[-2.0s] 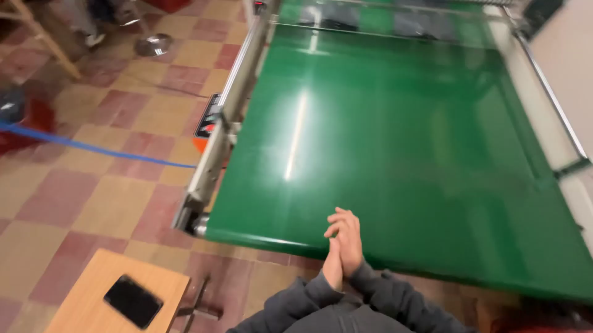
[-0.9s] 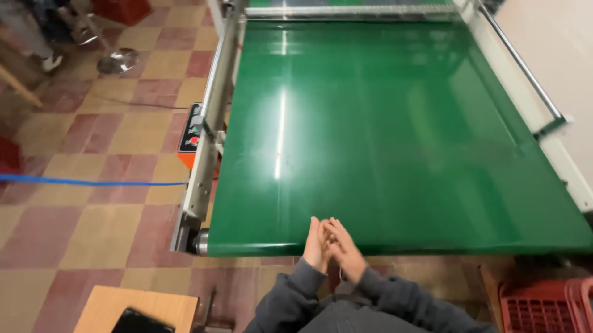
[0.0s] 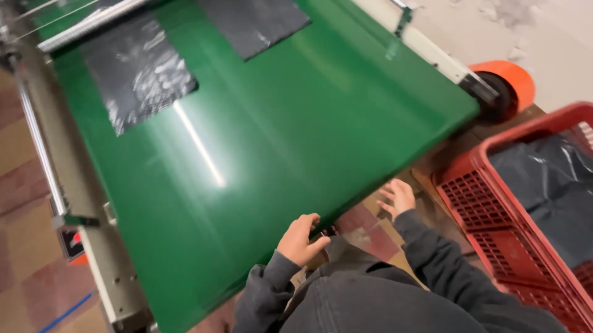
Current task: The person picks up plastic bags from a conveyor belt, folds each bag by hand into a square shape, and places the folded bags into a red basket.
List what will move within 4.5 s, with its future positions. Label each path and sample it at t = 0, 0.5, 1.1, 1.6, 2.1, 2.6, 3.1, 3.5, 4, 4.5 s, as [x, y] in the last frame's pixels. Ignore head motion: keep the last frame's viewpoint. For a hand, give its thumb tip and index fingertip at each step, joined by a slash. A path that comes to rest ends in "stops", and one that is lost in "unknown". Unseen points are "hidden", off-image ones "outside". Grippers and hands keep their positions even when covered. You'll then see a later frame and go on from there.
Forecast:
dark gray plastic bag: [254, 19] [254, 19] [343, 125] [326, 133] [325, 133] [320, 127] [331, 133] [329, 147] [361, 148] [365, 149]
left hand: [328, 242]/[318, 220] [344, 235]/[339, 198] [375, 208]/[380, 197] [275, 127]/[271, 135] [271, 134]/[261, 128] [254, 148]/[280, 139] [335, 159]/[326, 138] [320, 192]/[313, 180] [331, 147]/[333, 162] [338, 165]/[332, 167]
right hand: [395, 181]/[396, 180] [399, 179]/[399, 176] [421, 210]/[427, 198] [355, 113]/[359, 102] [335, 111]/[333, 92] [363, 122]/[354, 117] [306, 156]/[302, 128] [346, 154]/[347, 120] [376, 162]/[372, 163] [344, 167]/[340, 158]

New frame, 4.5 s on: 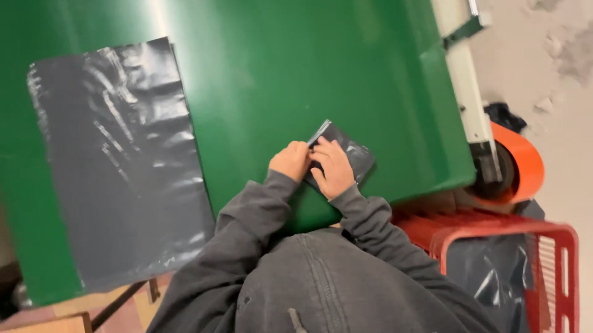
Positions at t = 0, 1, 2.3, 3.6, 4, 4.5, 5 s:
dark gray plastic bag: [341, 157] [330, 175] [330, 175] [330, 175] [330, 175] [330, 175] hidden
dark gray plastic bag: [120, 165] [169, 173] [164, 156] [153, 189] [182, 178] [290, 206] [322, 168]
left hand: [309, 154]/[302, 153] [111, 289]/[123, 289] [106, 149]/[88, 139] [138, 245]/[136, 235] [158, 174]/[137, 163] [268, 192]/[258, 179] [308, 144]/[295, 141]
right hand: [310, 167]/[311, 153] [240, 254]/[251, 252] [200, 116]/[207, 100] [137, 242]/[131, 232] [203, 187]/[207, 182] [310, 206]/[322, 205] [343, 169]/[353, 171]

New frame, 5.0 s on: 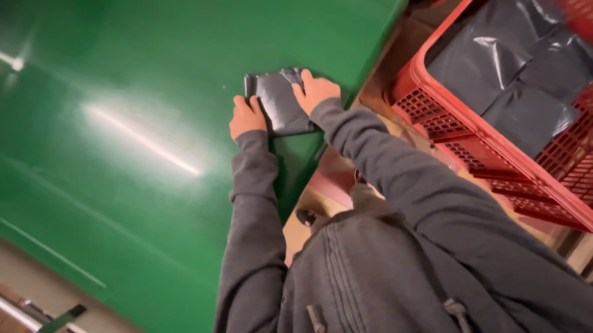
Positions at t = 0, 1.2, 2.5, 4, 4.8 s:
dark gray plastic bag: [280, 102] [514, 24] [500, 40] stops
left hand: [254, 97]/[245, 105] [523, 33]/outside [457, 106]/[440, 64] outside [280, 308]/[277, 302]
right hand: [295, 85]/[306, 79] [517, 38]/[526, 37] [434, 70]/[401, 71] [306, 198]/[301, 197] [350, 102]/[360, 101]

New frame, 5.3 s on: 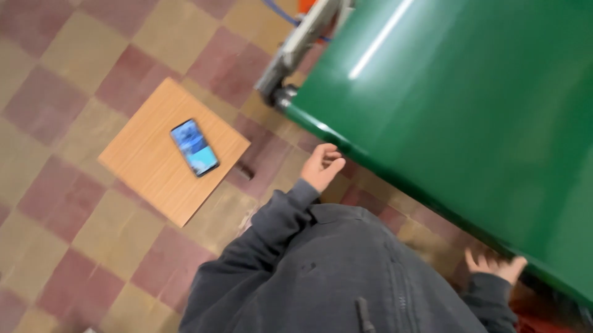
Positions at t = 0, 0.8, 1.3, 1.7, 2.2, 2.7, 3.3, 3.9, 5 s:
dark gray plastic bag: hidden outside [576, 190] [557, 186] [520, 164] [530, 152] [521, 151] [526, 167] [514, 199]
left hand: [340, 162]/[334, 149] [434, 219]/[455, 194] [501, 256]/[516, 264] [538, 147]/[527, 145] [510, 102]/[494, 99] [512, 87]/[495, 87] [520, 112]/[521, 131] [476, 108]/[478, 115] [509, 170]/[497, 162]
right hand: [525, 254]/[501, 247] [503, 264]/[491, 261] [473, 293]/[499, 308] [571, 252]/outside [558, 186]/[574, 191] [578, 147]/outside [568, 145]/[583, 145] [530, 222]/[528, 207] [495, 221]/[494, 218]

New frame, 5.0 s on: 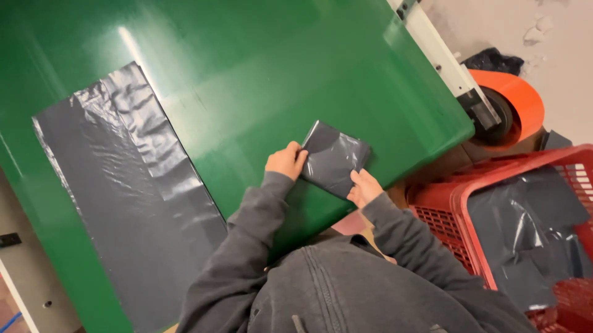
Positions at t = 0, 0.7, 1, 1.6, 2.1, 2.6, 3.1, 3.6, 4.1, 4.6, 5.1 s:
dark gray plastic bag: [130, 199] [130, 199] [168, 203] [162, 199] [164, 209] [171, 167] [175, 163] [169, 169] [174, 174] [171, 169] [201, 177]
left hand: [306, 154]/[297, 153] [254, 214]/[248, 206] [183, 309]/[168, 310] [191, 295]/[179, 280] [156, 313]/[160, 312] [63, 187]/[103, 181] [113, 186]/[106, 189] [97, 209]/[136, 189] [125, 200]/[106, 200] [172, 222]/[161, 218] [156, 170]/[177, 181]
right hand: [351, 171]/[349, 167] [305, 173]/[304, 142] [293, 227]/[286, 196] [236, 271]/[227, 252] [256, 261]/[252, 262] [170, 111]/[169, 100] [176, 108]/[164, 90] [202, 127]/[191, 128] [219, 152]/[211, 153] [196, 197]/[177, 183] [233, 186]/[233, 183]

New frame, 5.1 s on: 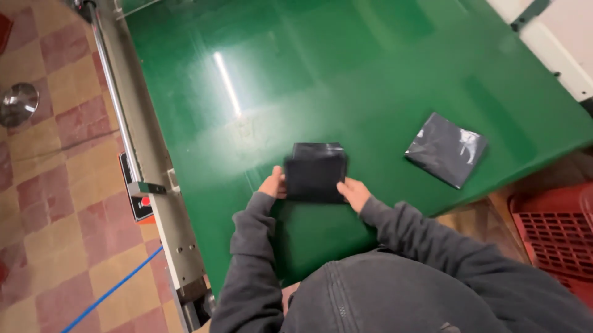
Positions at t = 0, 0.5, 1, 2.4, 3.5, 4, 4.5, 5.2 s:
dark gray plastic bag: [316, 174] [359, 182] [530, 161] outside outside stops
left hand: [277, 166]/[290, 178] [321, 174]/[313, 175] [442, 129]/[426, 130] outside [506, 228]/[495, 215] [454, 305]/[436, 289] [402, 303]/[402, 310] [445, 268]/[445, 234]
right hand: [338, 185]/[337, 182] [348, 181]/[353, 174] [478, 153]/[484, 151] outside [570, 304]/[545, 276] [425, 313]/[392, 305] [397, 256]/[361, 272] [512, 208]/[498, 211]

